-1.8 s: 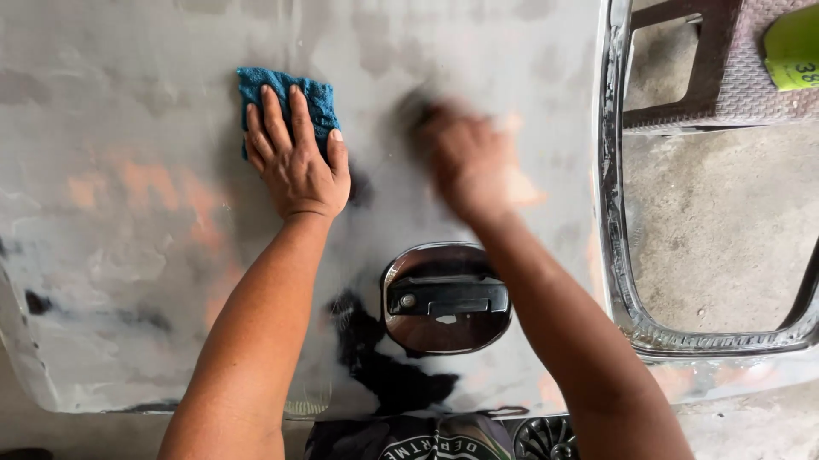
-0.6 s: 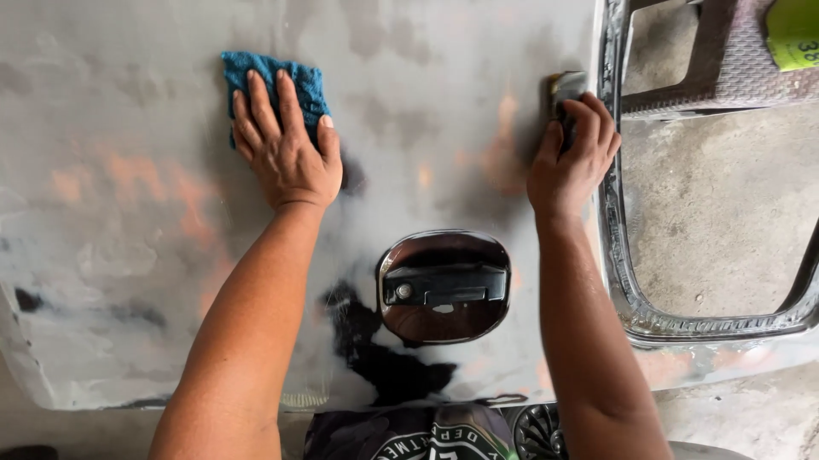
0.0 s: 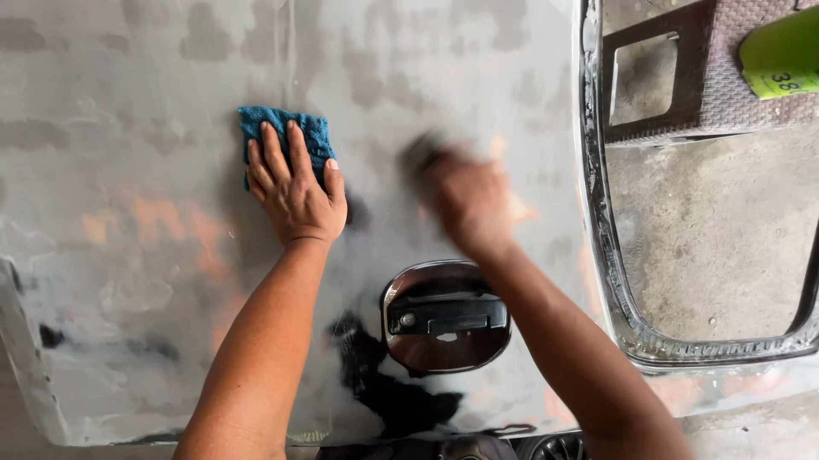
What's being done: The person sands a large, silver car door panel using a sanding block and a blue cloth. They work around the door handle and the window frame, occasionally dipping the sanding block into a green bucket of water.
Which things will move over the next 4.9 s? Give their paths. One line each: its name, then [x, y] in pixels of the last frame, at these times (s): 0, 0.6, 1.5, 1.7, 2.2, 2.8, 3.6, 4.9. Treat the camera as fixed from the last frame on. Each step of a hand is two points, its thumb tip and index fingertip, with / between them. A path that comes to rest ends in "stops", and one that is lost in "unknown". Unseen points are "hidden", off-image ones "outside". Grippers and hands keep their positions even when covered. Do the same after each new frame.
blue cloth: [284, 143] [285, 147] [279, 145] [283, 143] [280, 146] [436, 141] [480, 76] [277, 151]
sanding block wrapped in gray sandpaper: [426, 161] [394, 206] [389, 182] [552, 116] [502, 108] [567, 236] [559, 241] [496, 134]
left hand: [332, 164]/[291, 124] [331, 166]/[290, 126] [328, 164]/[285, 124] [329, 164]/[288, 124] [328, 165]/[287, 127] [469, 187]/[467, 138] [511, 130]/[514, 75] [320, 172]/[274, 129]
right hand: [460, 184]/[447, 161] [442, 210]/[420, 186] [440, 193]/[420, 175] [518, 136]/[513, 124] [507, 140]/[503, 118] [555, 252]/[568, 231] [554, 263]/[565, 242] [475, 175]/[468, 154]

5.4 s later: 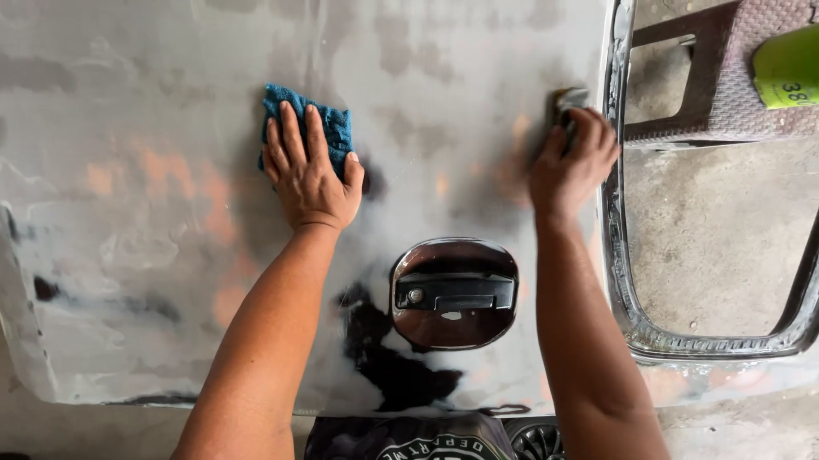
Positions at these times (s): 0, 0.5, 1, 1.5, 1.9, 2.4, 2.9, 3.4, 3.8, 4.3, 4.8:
blue cloth: [307, 129] [301, 124] [306, 123] [304, 123] [303, 118] [313, 118] [315, 124] [314, 124] [309, 120] [472, 106] [495, 362]
sanding block wrapped in gray sandpaper: [568, 111] [501, 85] [411, 127] [382, 122] [404, 81] [554, 52] [576, 85] [600, 97] [575, 187] [572, 319] [604, 351]
left hand: [352, 153]/[309, 106] [349, 152]/[305, 105] [348, 150]/[307, 103] [349, 150]/[306, 101] [352, 150]/[310, 100] [355, 150]/[315, 100] [358, 148]/[318, 99] [356, 149]/[316, 100] [353, 146]/[311, 95] [495, 151]/[499, 96] [487, 397]/[523, 375]
right hand: [532, 128]/[530, 115] [501, 126]/[499, 105] [475, 121]/[463, 101] [424, 139]/[405, 122] [426, 116]/[407, 101] [505, 82]/[499, 63] [554, 106]/[560, 88] [581, 116]/[587, 102] [549, 214]/[549, 196] [565, 337]/[578, 321] [594, 362]/[610, 351]

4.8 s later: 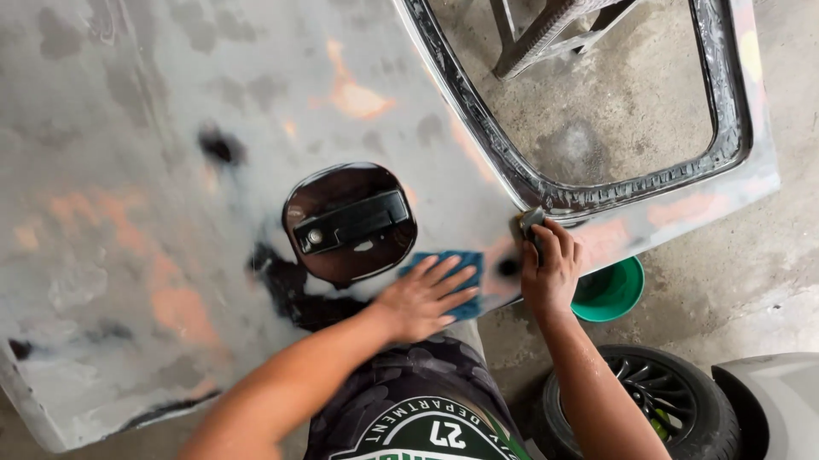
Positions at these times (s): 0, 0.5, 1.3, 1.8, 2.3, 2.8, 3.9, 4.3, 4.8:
blue cloth: [444, 284] [430, 267] [178, 347] [174, 358] [172, 362] [175, 357] [340, 260] [373, 235] [376, 235]
sanding block wrapped in gray sandpaper: [532, 229] [521, 220] [324, 309] [404, 299] [340, 323] [310, 325] [445, 245] [428, 257] [462, 264]
left hand: [450, 319]/[473, 285] [452, 308]/[459, 265] [215, 356]/[186, 329] [213, 365]/[182, 337] [210, 366]/[179, 338] [211, 364]/[182, 334] [384, 274]/[364, 234] [410, 252]/[398, 210] [409, 250]/[399, 209]
right hand: [530, 244]/[536, 225] [518, 238]/[523, 218] [334, 315]/[324, 301] [400, 308]/[397, 294] [349, 336]/[337, 322] [330, 342]/[315, 329] [463, 264]/[451, 247] [458, 265]/[441, 251] [497, 264]/[478, 255]

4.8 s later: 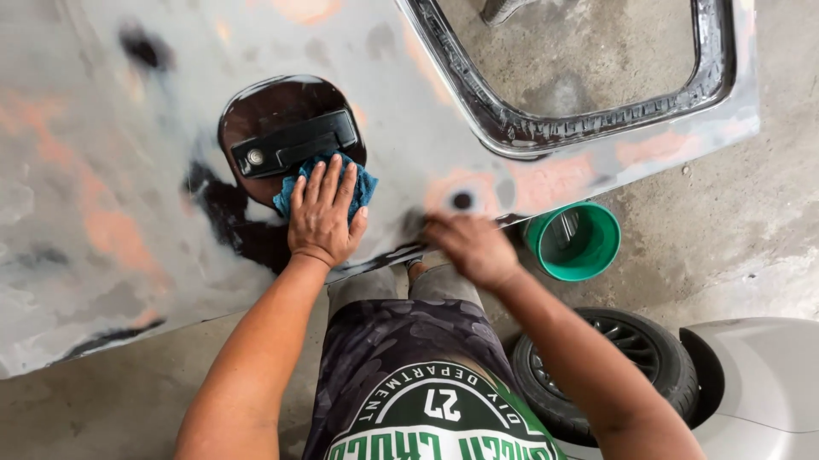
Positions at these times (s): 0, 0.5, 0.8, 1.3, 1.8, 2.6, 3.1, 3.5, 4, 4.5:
blue cloth: [326, 190] [320, 193] [270, 198] [269, 201] [270, 200] [269, 197] stops
sanding block wrapped in gray sandpaper: [420, 225] [412, 202] [371, 192] [340, 230] [355, 248] [434, 148] [447, 137] [397, 182] [405, 173] [449, 135]
left hand: [363, 208]/[351, 163] [350, 208]/[338, 167] [307, 208]/[284, 171] stops
right hand: [458, 225]/[436, 214] [438, 220]/[420, 202] [404, 206]/[386, 192] [381, 217]/[357, 207] [391, 260]/[358, 240] [434, 180]/[424, 160] [444, 169]/[432, 151] [414, 206]/[398, 196] [422, 196]/[398, 184] [451, 167]/[437, 146]

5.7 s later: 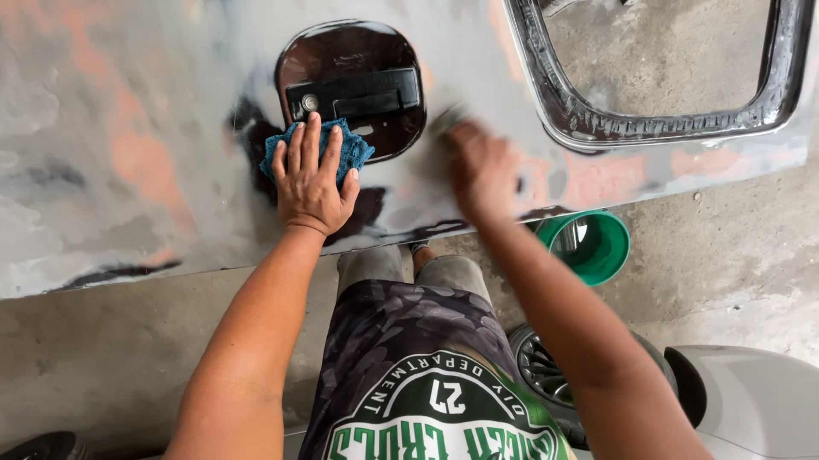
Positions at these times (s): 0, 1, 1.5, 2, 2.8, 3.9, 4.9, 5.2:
blue cloth: [316, 152] [213, 248] [376, 219] [166, 252] [217, 224] [213, 226] [214, 224] [251, 219]
sanding block wrapped in gray sandpaper: [448, 128] [489, 186] [493, 190] [298, 260] [345, 250] [361, 242] [299, 231] [494, 187]
left hand: [353, 173]/[336, 128] [264, 274]/[245, 234] [388, 260]/[408, 231] [210, 268]/[180, 229] [260, 245]/[240, 201] [259, 251]/[239, 205] [263, 248]/[242, 203] [295, 246]/[282, 201]
right hand: [465, 162]/[452, 139] [477, 218]/[473, 197] [486, 215]/[494, 191] [334, 278]/[307, 263] [376, 262]/[361, 246] [387, 261]/[368, 243] [350, 255]/[319, 232] [478, 208]/[484, 188]

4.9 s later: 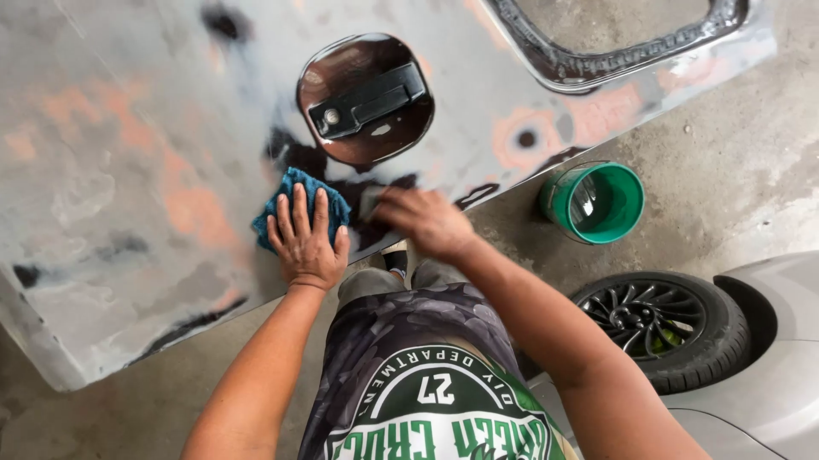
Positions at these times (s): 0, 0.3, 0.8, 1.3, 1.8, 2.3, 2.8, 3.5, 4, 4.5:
blue cloth: [302, 212] [332, 201] [470, 148] [598, 107] [558, 118] [467, 84] [470, 90] [543, 94] [631, 101] [642, 96]
sanding block wrapped in gray sandpaper: [375, 201] [531, 123] [617, 98] [675, 75] [679, 78] [550, 125] [566, 126] [595, 118] [704, 76] [735, 77]
left hand: [344, 228]/[322, 190] [371, 220]/[354, 180] [495, 184]/[500, 141] [617, 144]/[632, 108] [574, 153]/[588, 118] [488, 118]/[484, 76] [489, 122]/[486, 80] [564, 128]/[568, 86] [651, 142]/[654, 99] [649, 137]/[668, 105]
right hand: [421, 213]/[392, 197] [522, 146]/[523, 126] [612, 128]/[616, 101] [670, 100]/[677, 77] [672, 102]/[678, 79] [561, 150]/[561, 125] [569, 149]/[564, 127] [602, 150]/[602, 120] [699, 99]/[707, 79] [724, 99]/[734, 77]

